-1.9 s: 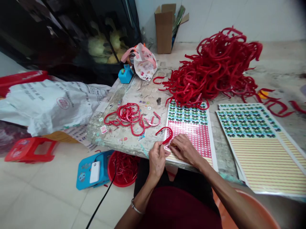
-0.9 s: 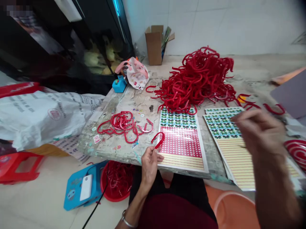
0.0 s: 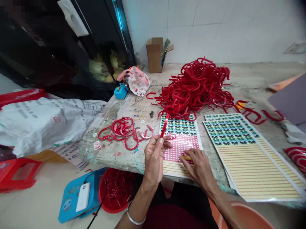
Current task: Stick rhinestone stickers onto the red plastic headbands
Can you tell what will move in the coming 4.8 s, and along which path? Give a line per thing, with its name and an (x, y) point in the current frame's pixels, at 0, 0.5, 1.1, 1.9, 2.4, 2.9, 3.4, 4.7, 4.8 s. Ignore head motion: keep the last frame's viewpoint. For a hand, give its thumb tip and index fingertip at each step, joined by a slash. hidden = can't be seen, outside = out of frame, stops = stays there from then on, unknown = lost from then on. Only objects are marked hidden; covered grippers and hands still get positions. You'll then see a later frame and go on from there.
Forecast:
red plastic headband: (165, 124) (168, 135) (171, 141) (173, 141) (173, 140) (172, 143) (172, 144) (175, 147) (176, 147)
red rhinestone sticker strip: (170, 137) (180, 146) (179, 141) (178, 141) (178, 141) (179, 139) (190, 138) (180, 140) (182, 139)
left hand: (163, 140)/(164, 138) (166, 149)/(166, 148) (172, 152)/(173, 153) (173, 152)/(174, 154) (173, 152)/(174, 154) (174, 151)/(175, 156) (173, 152)/(175, 158) (176, 155)/(177, 162) (176, 156)/(178, 163)
right hand: (182, 159)/(184, 156) (180, 147)/(182, 148) (177, 144)/(173, 142) (176, 146)/(173, 142) (176, 146)/(174, 142) (176, 147)/(172, 144) (178, 145)/(174, 144) (179, 141)/(176, 141) (180, 141)/(178, 141)

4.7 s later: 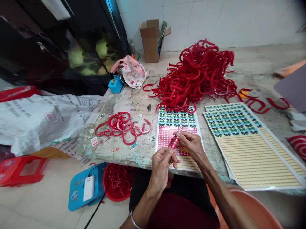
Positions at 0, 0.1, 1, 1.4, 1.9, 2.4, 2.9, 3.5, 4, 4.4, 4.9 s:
red plastic headband: (174, 141) (174, 141) (176, 148) (176, 149) (177, 150) (178, 150) (178, 149) (176, 147) (178, 148) (179, 147) (178, 151)
red rhinestone sticker strip: (178, 134) (180, 133) (183, 134) (183, 135) (184, 139) (183, 142) (180, 151) (176, 152) (178, 153) (180, 149) (179, 153)
left hand: (173, 149)/(175, 157) (174, 150)/(176, 157) (179, 151)/(183, 157) (178, 152)/(180, 155) (179, 155)/(181, 158) (181, 155)/(183, 157) (180, 157)/(183, 155) (181, 156)/(181, 152) (182, 156)/(183, 152) (179, 156)/(183, 153) (172, 154)/(182, 154)
right hand: (178, 135)/(175, 135) (178, 135)/(176, 135) (178, 145)/(175, 146) (178, 144)/(175, 145) (180, 146)/(177, 147) (181, 144)/(178, 144) (184, 145)/(180, 146) (186, 152)/(181, 149) (188, 149)/(183, 147) (185, 145)/(182, 146) (182, 144)/(181, 134)

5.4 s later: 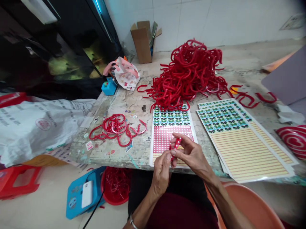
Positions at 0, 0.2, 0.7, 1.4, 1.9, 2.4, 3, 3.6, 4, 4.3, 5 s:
red plastic headband: (176, 144) (175, 145) (175, 148) (176, 148) (142, 127) stops
red plastic headband: (186, 110) (186, 110) (186, 110) (186, 110) (183, 108) (183, 111) (173, 128) (179, 129) (176, 139) (179, 142) (153, 134)
small yellow craft knife: (180, 148) (180, 148) (180, 148) (180, 148) (180, 148) (180, 148) (180, 148) (180, 148) (180, 148) (180, 148) (174, 148)
left hand: (169, 154)/(175, 166) (169, 153)/(174, 166) (167, 154)/(176, 156) (173, 156)/(177, 159) (151, 142)/(152, 137) (141, 163)/(147, 161) (167, 147)/(174, 144) (167, 141)/(172, 142) (167, 140)/(170, 145) (172, 149)/(174, 154) (150, 150)/(152, 150)
right hand: (173, 153)/(174, 135) (174, 152)/(174, 137) (174, 153)/(173, 139) (179, 138)/(173, 136) (183, 111)/(182, 110) (184, 118)/(185, 114) (179, 130)/(176, 132) (185, 131)/(180, 133) (185, 135)/(181, 137) (187, 134)/(183, 138) (175, 148)/(172, 147)

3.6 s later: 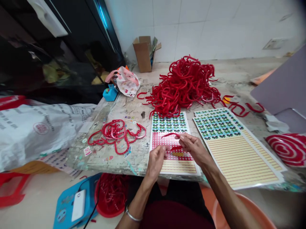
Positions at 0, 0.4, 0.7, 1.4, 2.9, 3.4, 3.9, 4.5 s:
red plastic headband: (176, 135) (174, 145) (177, 148) (152, 140) (151, 142) (151, 142) (151, 142) (156, 137)
small yellow craft knife: (179, 154) (179, 154) (179, 154) (173, 154) hidden hidden (164, 152) hidden
red rhinestone sticker strip: hidden hidden hidden (170, 161) (171, 161) (172, 160) (162, 158) (205, 146)
left hand: (166, 147)/(170, 148) (166, 146)/(168, 150) (170, 154)/(172, 160) (149, 156)/(151, 155) (149, 158)/(151, 158) (149, 158)/(151, 158) (149, 158)/(151, 158) (153, 154)/(155, 155)
right hand: (182, 137)/(178, 139) (183, 142)/(179, 143) (184, 141)/(180, 144) (173, 154)/(170, 153) (158, 156)/(156, 157) (156, 157)/(156, 158) (159, 154)/(161, 154) (222, 134)/(220, 132)

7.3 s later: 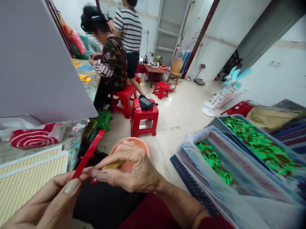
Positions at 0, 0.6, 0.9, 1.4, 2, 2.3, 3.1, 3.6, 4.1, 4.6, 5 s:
red plastic headband: hidden (107, 151) (36, 182) hidden hidden hidden hidden hidden hidden hidden hidden
small yellow craft knife: (112, 166) (125, 166) (67, 199) hidden hidden hidden hidden hidden hidden hidden hidden
red rhinestone sticker strip: (96, 179) (137, 168) (79, 197) hidden hidden hidden hidden hidden hidden hidden hidden
right hand: (94, 179)/(93, 170) (111, 179)/(109, 172) (46, 221)/(39, 219) unknown

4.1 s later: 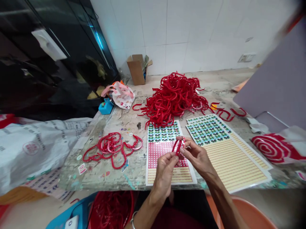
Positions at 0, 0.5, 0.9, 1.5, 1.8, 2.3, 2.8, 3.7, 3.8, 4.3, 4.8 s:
red plastic headband: (178, 143) (180, 145) (180, 145) (181, 145) (182, 144) (184, 148) (186, 150) (188, 154) (188, 154) (190, 151) (194, 154)
red rhinestone sticker strip: (183, 144) (183, 146) (183, 147) (184, 147) (186, 147) (190, 146) (194, 144) (197, 143) (197, 143) (208, 146) (217, 150)
left hand: (180, 155)/(183, 155) (182, 155)/(185, 158) (183, 156)/(186, 159) (182, 153)/(184, 159) (182, 154)/(183, 160) (184, 157)/(187, 163) (186, 157)/(189, 164) (191, 157)/(192, 165) (190, 157)/(192, 165) (190, 161)/(192, 166) (193, 162)/(195, 168)
right hand: (182, 150)/(182, 152) (183, 151)/(183, 153) (184, 150)/(184, 153) (184, 151)/(183, 151) (189, 151)/(188, 145) (191, 148)/(190, 146) (192, 149)/(191, 149) (194, 152)/(191, 149) (193, 151)/(190, 149) (198, 155)/(198, 158) (203, 157)/(204, 159)

